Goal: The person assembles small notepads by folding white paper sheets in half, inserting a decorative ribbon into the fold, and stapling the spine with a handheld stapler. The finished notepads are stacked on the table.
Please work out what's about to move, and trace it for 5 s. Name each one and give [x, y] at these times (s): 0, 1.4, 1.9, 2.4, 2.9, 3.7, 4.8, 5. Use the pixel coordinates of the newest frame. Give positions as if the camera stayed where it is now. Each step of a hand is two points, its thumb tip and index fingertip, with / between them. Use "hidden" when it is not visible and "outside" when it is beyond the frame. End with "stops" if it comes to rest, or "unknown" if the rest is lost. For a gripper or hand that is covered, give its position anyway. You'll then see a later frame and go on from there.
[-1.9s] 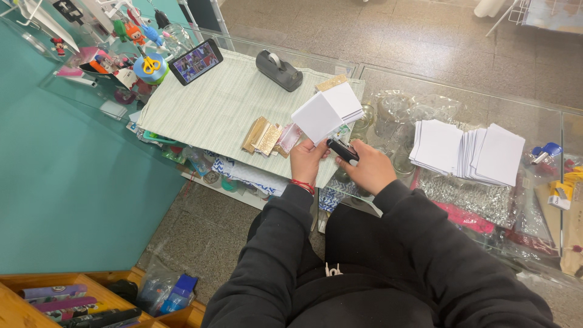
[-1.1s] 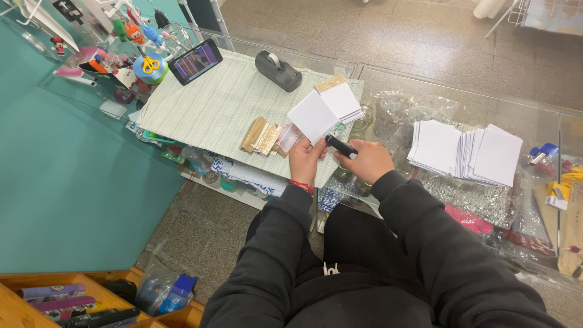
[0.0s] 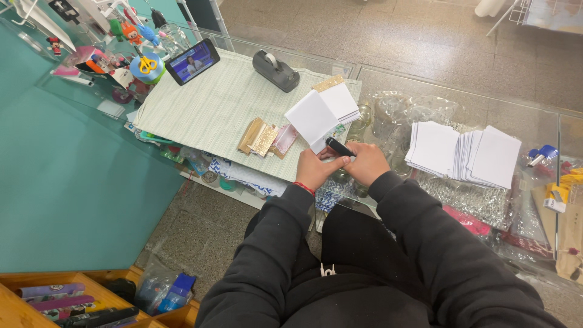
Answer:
black and silver stapler: [341, 149] [343, 159] [344, 162] [356, 166] stops
white notepad with green floral strip: [312, 119] [310, 122] [327, 130] [346, 142] [342, 147] [346, 156] [441, 142] [412, 136]
left hand: [350, 161]/[341, 151] [320, 141]/[320, 150] [332, 150]/[326, 147] [343, 163]/[337, 155] [328, 150]/[326, 139] [323, 146]/[320, 152] [322, 141]/[331, 150] [326, 145]/[332, 150]
right hand: [342, 159]/[350, 162] [337, 172]/[352, 148] [336, 175]/[353, 150] [353, 140]/[357, 135] [352, 154]/[357, 141] [357, 151]/[355, 151] [445, 157]/[450, 142] [419, 153]/[423, 136]

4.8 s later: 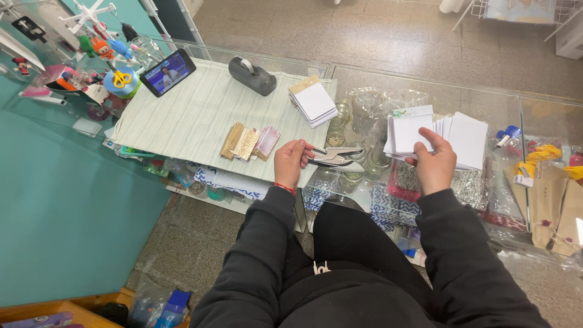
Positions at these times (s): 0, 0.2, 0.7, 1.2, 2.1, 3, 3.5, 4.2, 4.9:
black and silver stapler: [335, 159] [335, 159] [330, 159] [320, 156] [334, 156] [333, 151] stops
white notepad with green floral strip: [413, 131] [386, 128] [315, 90] [310, 97] stops
white paper sheets forming a notepad: hidden hidden hidden hidden hidden [407, 128] [408, 129] [360, 147] [368, 162]
left hand: [302, 140]/[312, 148] [306, 143]/[312, 148] [307, 145]/[313, 148] [308, 143]/[314, 147] [309, 145]/[315, 149] [368, 174]/[372, 179] [364, 160]/[368, 163] [358, 148]/[362, 159] [358, 167]/[360, 159]
right hand: [418, 146]/[422, 130] [394, 144]/[397, 127] [324, 103]/[322, 86] [320, 108]/[316, 98] [404, 160]/[401, 152] [402, 154]/[402, 146] [403, 155]/[404, 147] [373, 164]/[364, 154] [377, 166]/[382, 140]

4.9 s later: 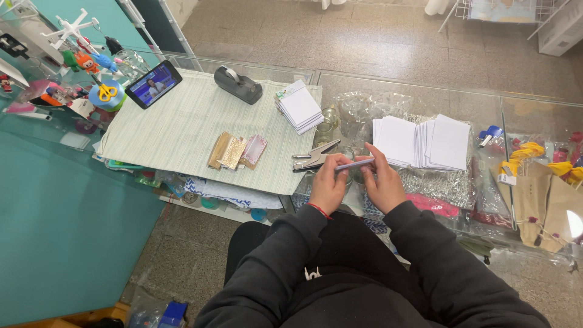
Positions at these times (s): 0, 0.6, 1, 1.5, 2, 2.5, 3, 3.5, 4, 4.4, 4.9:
left hand: [345, 171]/[346, 163] [346, 169]/[344, 157] [348, 169]/[343, 156] [349, 169]/[350, 161] [344, 165]/[341, 153] [345, 164]/[341, 148] [344, 164]/[340, 148] stops
right hand: [363, 169]/[367, 143] [364, 168]/[367, 163] [361, 169]/[366, 168] [366, 167]/[369, 172] [373, 163]/[369, 156] [387, 159]/[385, 146] [379, 157]/[385, 146] [379, 153]/[386, 144] [378, 155]/[386, 145] [382, 150]/[385, 147] [388, 155]/[386, 150]

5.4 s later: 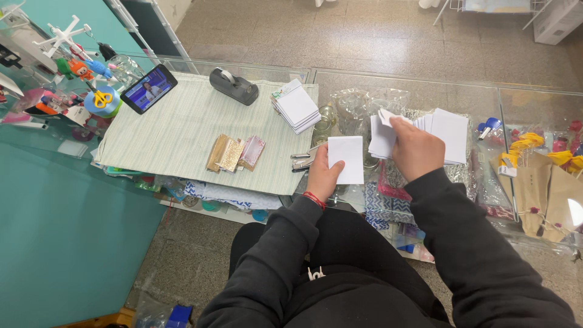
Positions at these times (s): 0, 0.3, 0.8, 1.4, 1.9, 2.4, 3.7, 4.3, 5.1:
white paper sheets forming a notepad: [346, 159] [336, 162] [346, 159] [359, 162] [354, 162] stops
small bunch of white paper sheets: [391, 120] [353, 148] [347, 153] hidden hidden hidden hidden hidden hidden
left hand: [342, 164]/[334, 145] [340, 159]/[335, 143] [340, 158]/[337, 146] [351, 168]/[354, 157] [345, 168]/[345, 155] [344, 169]/[344, 157] [344, 170]/[343, 159] [343, 170]/[341, 161] [340, 172]/[337, 161]
right hand: [400, 135]/[392, 120] [363, 169]/[352, 157] [343, 188]/[341, 172] [362, 171]/[363, 151] [365, 166]/[362, 163] [360, 171]/[360, 154] [360, 170]/[359, 162] [358, 170]/[359, 166] [357, 169]/[358, 167]

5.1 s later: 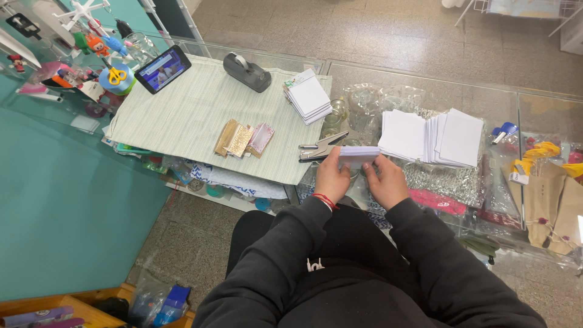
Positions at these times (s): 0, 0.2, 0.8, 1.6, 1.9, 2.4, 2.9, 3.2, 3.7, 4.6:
white paper sheets forming a notepad: [359, 155] [359, 155] [328, 152] [329, 157] [327, 163] [331, 165] [331, 165] [332, 164] [333, 167] [360, 158]
pink patterned ribbon strip: [261, 138] [261, 138] [261, 136] [301, 131] [319, 144] [323, 148] [323, 146] [324, 147] [324, 147] [341, 159]
left hand: [347, 166]/[346, 155] [339, 165]/[339, 151] [263, 150]/[250, 141] [289, 134]/[287, 134] [305, 146]/[305, 144] [315, 151]/[317, 143] [313, 151]/[314, 145] [313, 153]/[314, 146] [322, 154]/[318, 147] [346, 152]/[349, 153]
right hand: [365, 165]/[366, 163] [367, 163]/[368, 161] [335, 158]/[333, 152] [338, 162]/[334, 149] [340, 165]/[333, 151] [342, 164]/[334, 149] [345, 164]/[337, 137] [345, 164]/[336, 138] [345, 165]/[337, 139] [326, 186]/[340, 141]

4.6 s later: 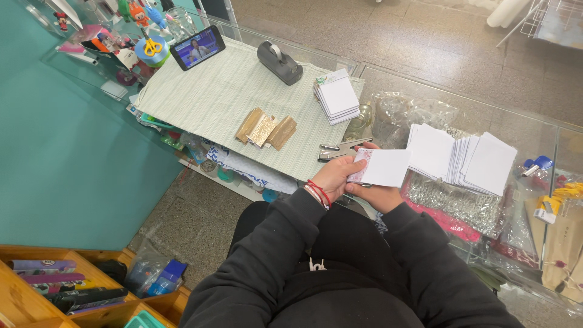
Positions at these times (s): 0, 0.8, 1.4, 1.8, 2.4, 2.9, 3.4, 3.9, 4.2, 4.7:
black and silver stapler: [343, 149] [343, 149] [343, 160] [333, 159] [323, 157] [321, 147] [322, 144] [323, 156] [325, 160] [332, 157]
white paper sheets forming a notepad: [381, 168] [373, 143] [311, 114] [305, 116] [311, 124] [309, 116] [308, 114] [300, 115] [305, 117] [310, 119]
pink patterned ribbon strip: [361, 166] [355, 159] [320, 131] [316, 132] [323, 138] [322, 133] [322, 131] [314, 131] [316, 134] [314, 140]
left hand: [368, 160]/[370, 161] [357, 159]/[355, 152] [317, 134]/[313, 126] [313, 136]/[307, 128] [320, 142]/[316, 131] [320, 143]/[315, 131] [320, 140]/[316, 135] [313, 136]/[312, 136] [317, 142]/[311, 138] [317, 143]/[310, 138]
right hand: [342, 191]/[363, 147] [362, 166]/[363, 168] [347, 172]/[353, 155] [330, 166]/[346, 142] [328, 160]/[345, 146] [327, 147]/[348, 152] [328, 146]/[349, 153] [329, 162]/[345, 147] [328, 168]/[347, 149] [331, 164]/[344, 148]

